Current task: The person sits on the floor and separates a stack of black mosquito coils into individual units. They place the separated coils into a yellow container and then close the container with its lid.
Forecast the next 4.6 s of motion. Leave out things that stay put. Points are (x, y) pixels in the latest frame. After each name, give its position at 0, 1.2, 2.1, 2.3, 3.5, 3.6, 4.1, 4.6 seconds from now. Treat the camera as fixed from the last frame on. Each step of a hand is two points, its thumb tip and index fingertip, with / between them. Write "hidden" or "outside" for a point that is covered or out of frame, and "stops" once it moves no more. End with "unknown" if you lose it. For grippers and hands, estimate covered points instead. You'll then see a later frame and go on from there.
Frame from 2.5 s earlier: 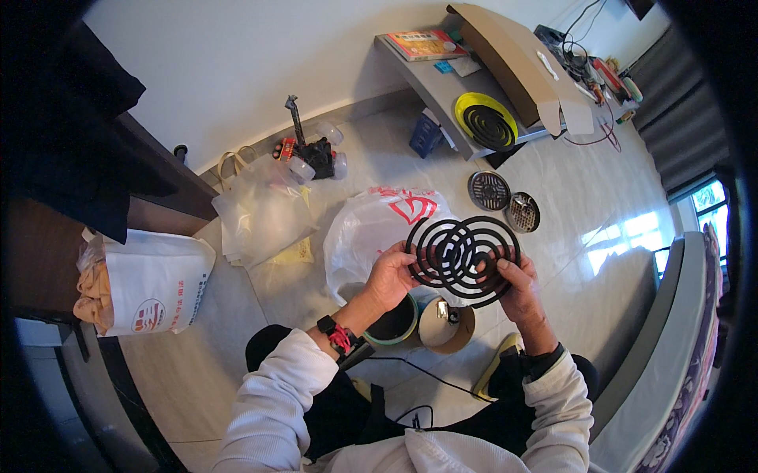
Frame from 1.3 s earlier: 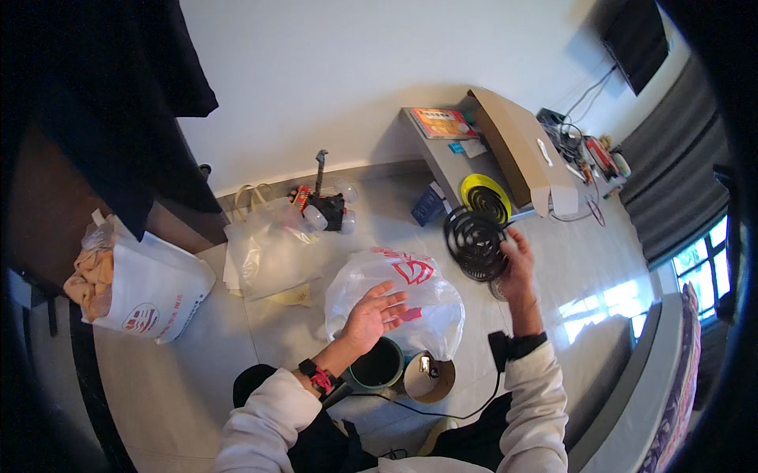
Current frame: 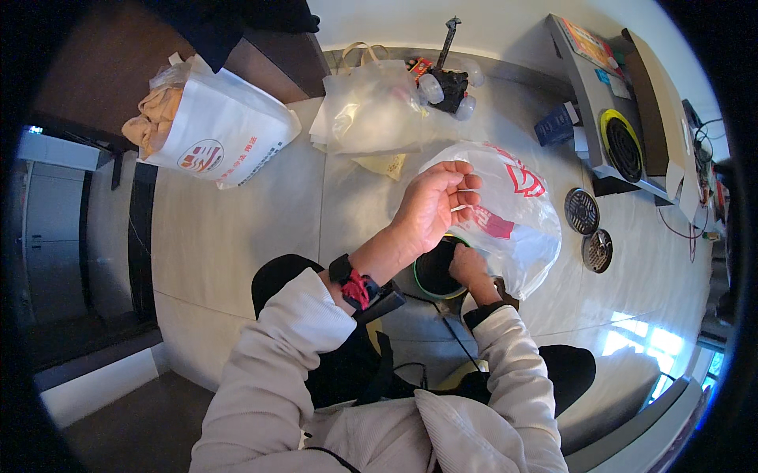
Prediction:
black double mosquito coil disc: (439, 267) (439, 267) (450, 266) (496, 235) (481, 183) (483, 182) (493, 171) (493, 169)
left hand: (457, 177)/(467, 170) (474, 179)/(484, 172) (477, 186)/(485, 185) (487, 197)/(487, 193) (478, 173)/(489, 172) (479, 170)/(489, 168) (481, 158)/(489, 152) (475, 156)/(484, 152)
right hand: (457, 259)/(460, 254) (466, 262)/(472, 255) (474, 262)/(477, 259) (532, 236)/(530, 238) (456, 256)/(457, 246) (457, 255)/(457, 247) (461, 260)/(457, 250) (471, 255)/(468, 247)

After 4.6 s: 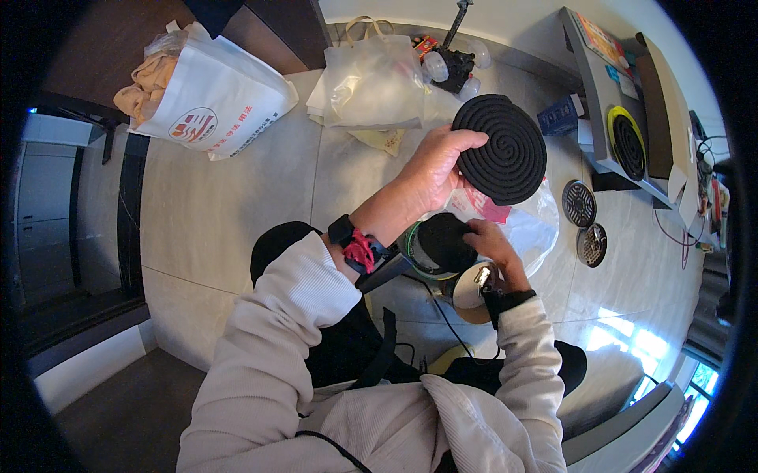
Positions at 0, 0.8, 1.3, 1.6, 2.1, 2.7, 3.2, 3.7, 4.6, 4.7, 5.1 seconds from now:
black double mosquito coil disc: (500, 149) (483, 128) (518, 164) (535, 184) (535, 205) (553, 275) (549, 270) (545, 238) (538, 210) (537, 209) (530, 206)
black double mosquito coil disc: (448, 241) (671, 206) (653, 160) (644, 158) stops
left hand: (482, 134)/(490, 132) (460, 123)/(469, 107) (506, 161)/(508, 144) (533, 188)/(529, 162) (526, 199)/(527, 190) (548, 240)/(551, 244) (538, 227)/(544, 231) (541, 249)/(544, 221) (523, 258)/(523, 230) (521, 254)/(520, 228) (515, 249)/(514, 226)
right hand: (466, 237)/(464, 229) (671, 235)/(670, 223) (643, 169)/(644, 163) (636, 148)/(633, 148) (640, 169)/(638, 161) (581, 280)/(573, 261) (581, 275)/(573, 251) (574, 250)/(566, 227) (557, 246)/(558, 224) (554, 247)/(558, 222) (544, 251)/(554, 219)

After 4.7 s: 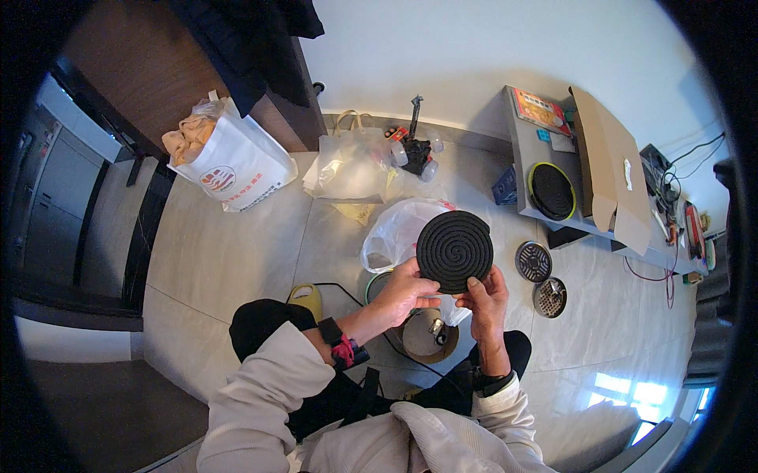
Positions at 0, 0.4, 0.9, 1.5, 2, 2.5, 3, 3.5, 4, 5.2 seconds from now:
black double mosquito coil disc: (455, 252) (450, 251) (453, 256) (458, 256) (459, 260) (462, 262) (457, 270) (456, 277) (451, 274) (441, 283)
left hand: (437, 284)/(439, 267) (433, 281)/(436, 266) (424, 250)/(432, 251) (425, 249)/(431, 252) (426, 255)/(435, 253) (431, 259)/(445, 255) (430, 256)/(447, 252) (433, 257)/(447, 254) (427, 251)/(442, 249) (433, 255)/(446, 253)
right hand: (469, 280)/(475, 262) (463, 284)/(472, 260) (469, 285)/(478, 257) (475, 285)/(479, 259) (481, 284)/(484, 256) (484, 278)/(487, 266) (485, 272)/(489, 266) (487, 272)/(490, 272) (482, 274)/(488, 270) (474, 274)/(475, 270)

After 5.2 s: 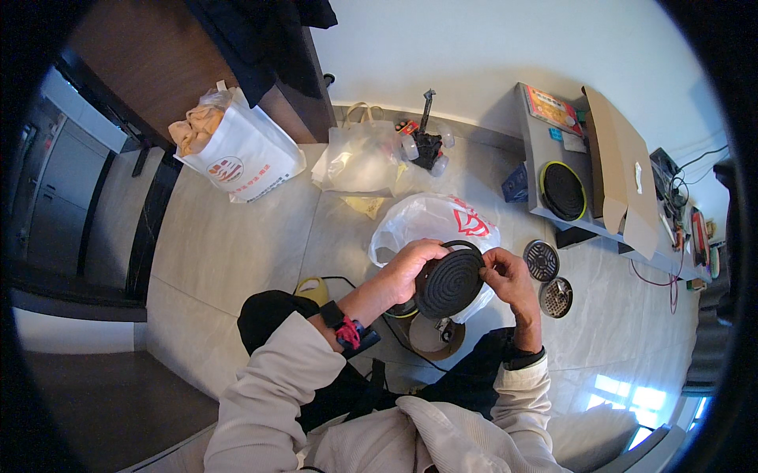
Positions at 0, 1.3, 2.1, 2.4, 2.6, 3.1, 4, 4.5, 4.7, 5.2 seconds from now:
black double mosquito coil disc: (450, 280) (441, 284) (445, 283) (444, 281) (443, 281) (452, 278) (460, 260) (462, 253) (467, 237) (464, 238)
left hand: (444, 251)/(456, 250) (446, 268)/(451, 256) (438, 267)/(447, 257) (438, 263)/(446, 253) (437, 263)/(444, 254) (436, 263)/(442, 255) (429, 232)/(448, 222) (429, 232)/(440, 206) (430, 232)/(438, 200) (435, 249)/(449, 222)
right hand: (483, 272)/(484, 268) (474, 281)/(475, 275) (476, 276)/(477, 266) (476, 273)/(478, 267) (475, 274)/(478, 269) (484, 272)/(487, 267) (493, 262)/(488, 245) (496, 267)/(507, 239) (489, 268)/(492, 250) (481, 268)/(482, 250)

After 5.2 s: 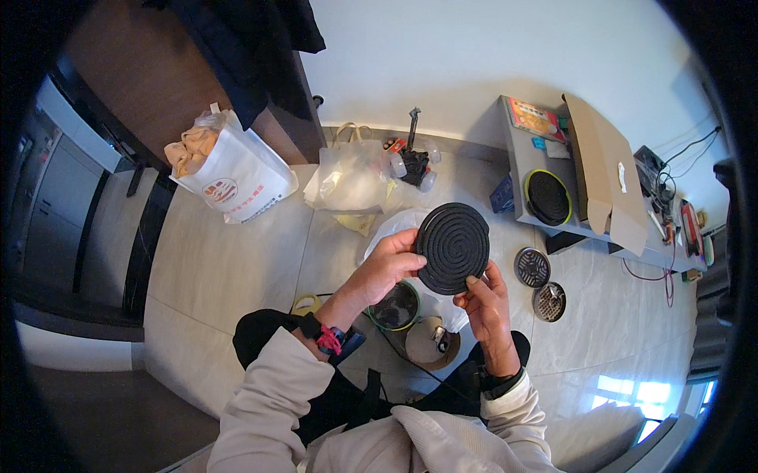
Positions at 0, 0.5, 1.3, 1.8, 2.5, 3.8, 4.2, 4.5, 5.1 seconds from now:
black double mosquito coil disc: (452, 248) (458, 251) (457, 263) (455, 272) (451, 300) (444, 311) (447, 300) (440, 313) (439, 305)
left hand: (424, 260)/(437, 235) (427, 271)/(444, 254) (429, 254)/(446, 240) (424, 270)/(444, 233) (432, 288)/(457, 262) (437, 286)/(447, 277) (432, 279)/(446, 266) (433, 276)/(449, 268) (427, 271)/(443, 262)
right hand: (470, 276)/(471, 260) (478, 276)/(483, 258) (485, 260)/(493, 253) (484, 269)/(486, 249) (477, 282)/(481, 274) (461, 282)/(465, 271) (470, 275)/(474, 267) (462, 284)/(460, 274) (461, 288)/(461, 277)

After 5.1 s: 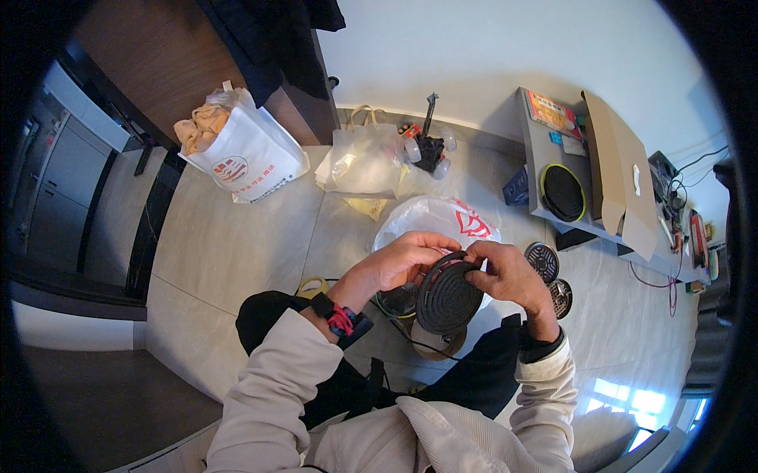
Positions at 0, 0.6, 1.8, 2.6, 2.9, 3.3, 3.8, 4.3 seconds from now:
black double mosquito coil disc: (450, 294) (458, 285) (435, 290) (451, 305) (450, 300) (456, 297) (463, 290) (461, 286)
left hand: (441, 258)/(457, 250) (443, 254)/(451, 257) (440, 263)/(456, 258) (446, 280)/(464, 263) (449, 273)/(463, 256) (445, 281)/(465, 252) (444, 278)/(457, 271) (448, 276)/(468, 250)

